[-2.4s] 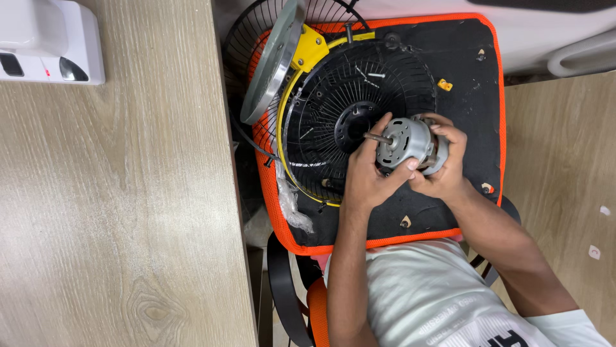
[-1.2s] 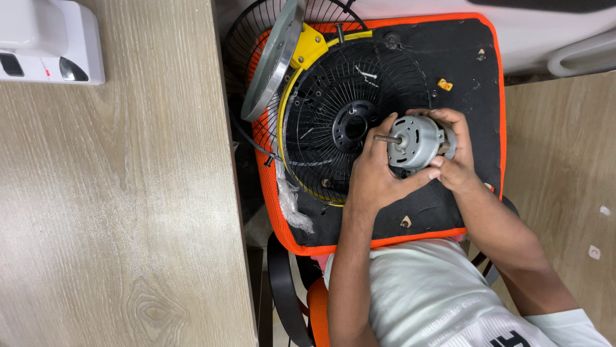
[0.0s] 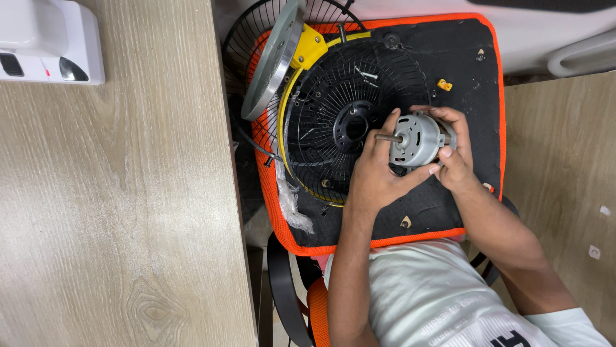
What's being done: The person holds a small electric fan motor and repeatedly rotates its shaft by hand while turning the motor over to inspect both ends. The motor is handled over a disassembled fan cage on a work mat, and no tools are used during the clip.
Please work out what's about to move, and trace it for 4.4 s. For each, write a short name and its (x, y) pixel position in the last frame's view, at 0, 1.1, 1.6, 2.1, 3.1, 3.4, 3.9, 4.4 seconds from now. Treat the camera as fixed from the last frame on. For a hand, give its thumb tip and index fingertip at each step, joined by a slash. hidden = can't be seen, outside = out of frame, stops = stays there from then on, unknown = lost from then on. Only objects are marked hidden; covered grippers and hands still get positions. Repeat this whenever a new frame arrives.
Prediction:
grey metal fan motor: (421, 141) (416, 140) (417, 141) (419, 146) (407, 143) stops
left hand: (441, 169)/(398, 106) (446, 159)/(396, 100) (434, 167)/(392, 114) (432, 170)/(405, 110) (415, 150)/(391, 122) stops
right hand: (443, 148)/(433, 111) (437, 148)/(428, 114) (435, 148)/(429, 115) (437, 157)/(432, 120) (422, 155)/(419, 120) stops

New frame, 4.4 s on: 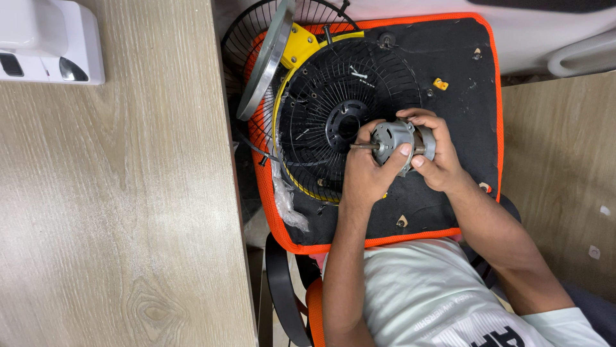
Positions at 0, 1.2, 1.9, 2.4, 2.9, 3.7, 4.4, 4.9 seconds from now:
grey metal fan motor: (400, 143) (406, 146) (407, 137) (403, 136) (410, 135) (400, 135) (421, 138) (419, 133)
left hand: (408, 148)/(387, 125) (421, 159)/(391, 111) (429, 165)/(378, 104) (419, 160)/(380, 116) (427, 160)/(386, 116) (418, 157)/(379, 110) (426, 158)/(407, 122) (421, 156)/(394, 111)
right hand: (413, 156)/(411, 121) (426, 154)/(417, 120) (433, 147)/(428, 114) (440, 146)/(419, 103) (448, 140)/(425, 108) (430, 139)/(413, 105) (430, 144)/(419, 103) (439, 139)/(420, 99)

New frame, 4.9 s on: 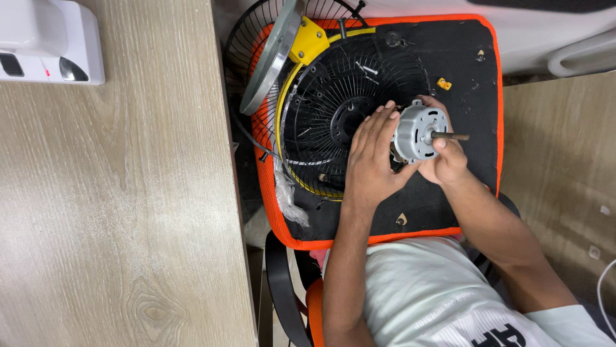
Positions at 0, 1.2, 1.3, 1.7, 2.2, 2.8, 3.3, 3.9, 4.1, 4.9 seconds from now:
grey metal fan motor: (420, 133) (404, 134) (403, 136) (402, 137) (401, 138) (403, 127) (396, 129) stops
left hand: (422, 156)/(395, 110) (408, 159)/(379, 114) (408, 160)/(380, 117) (419, 159)/(382, 114) (417, 159)/(382, 115) (417, 149)/(374, 104) (414, 150)/(369, 107) (420, 145)/(368, 112) (420, 146)/(369, 117) (416, 148)/(365, 106)
right hand: (440, 139)/(421, 99) (407, 161)/(410, 105) (407, 162)/(408, 107) (410, 162)/(413, 104) (407, 164)/(411, 102) (407, 155)/(411, 95) (405, 152)/(414, 97) (392, 157)/(416, 101) (391, 158)/(416, 103) (396, 156)/(415, 100)

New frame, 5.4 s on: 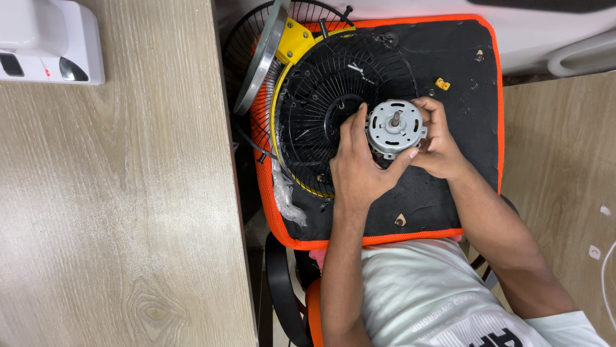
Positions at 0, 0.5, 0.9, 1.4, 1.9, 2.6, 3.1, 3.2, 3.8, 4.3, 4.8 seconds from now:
grey metal fan motor: (396, 128) (398, 127) (398, 137) (394, 133) (394, 138) (397, 136) (393, 136) (395, 136) (396, 133) (393, 135) (406, 135)
left hand: (417, 151)/(363, 106) (415, 151)/(372, 105) (418, 161)/(378, 111) (419, 160)/(365, 110) (412, 164)/(373, 112) (410, 160)/(375, 109) (407, 159)/(369, 110) (408, 160)/(371, 110) (410, 156)/(371, 107) (409, 157)/(369, 108) (418, 159)/(386, 106)
right hand: (400, 153)/(416, 99) (404, 153)/(415, 98) (411, 160)/(407, 108) (410, 156)/(402, 103) (413, 158)/(400, 108) (413, 157)/(403, 105) (407, 156)/(401, 105) (409, 157)/(402, 105) (410, 153)/(402, 105) (404, 157)/(403, 106) (425, 146)/(408, 103)

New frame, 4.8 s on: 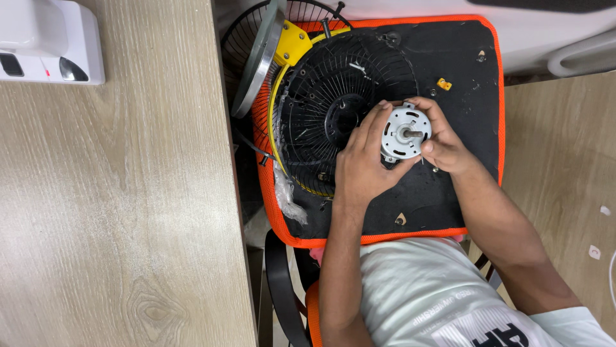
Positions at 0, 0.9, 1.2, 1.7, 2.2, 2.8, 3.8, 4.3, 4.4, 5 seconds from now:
grey metal fan motor: (405, 133) (412, 135) (412, 136) (411, 134) (421, 133) (425, 134) (418, 135) stops
left hand: (418, 157)/(386, 103) (413, 164)/(388, 110) (408, 163)/(391, 108) (401, 164)/(388, 109) (423, 165)/(392, 108) (427, 169)/(401, 111) (418, 164)/(391, 111) (420, 162)/(389, 113) (417, 163)/(391, 113) (423, 166)/(391, 113)
right hand: (425, 143)/(407, 101) (429, 147)/(416, 100) (428, 149)/(417, 102) (430, 149)/(417, 98) (449, 145)/(426, 97) (452, 142)/(425, 101) (440, 146)/(417, 102) stops

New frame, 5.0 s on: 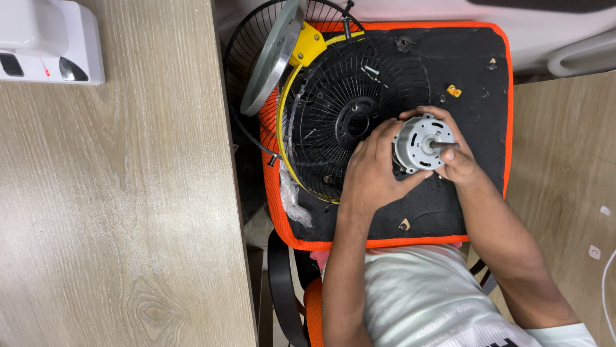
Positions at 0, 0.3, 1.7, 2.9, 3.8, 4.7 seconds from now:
grey metal fan motor: (423, 144) (422, 143) (422, 141) (418, 138) (416, 141) (411, 136)
left hand: (430, 174)/(398, 120) (430, 171)/(396, 122) (428, 171)/(395, 118) (431, 167)/(390, 115) (429, 166)/(390, 118) (427, 163)/(384, 112)
right hand: (445, 151)/(420, 109) (447, 150)/(420, 107) (446, 150)/(420, 106) (437, 142)/(413, 104) (431, 146)/(411, 105) (427, 124)/(401, 104)

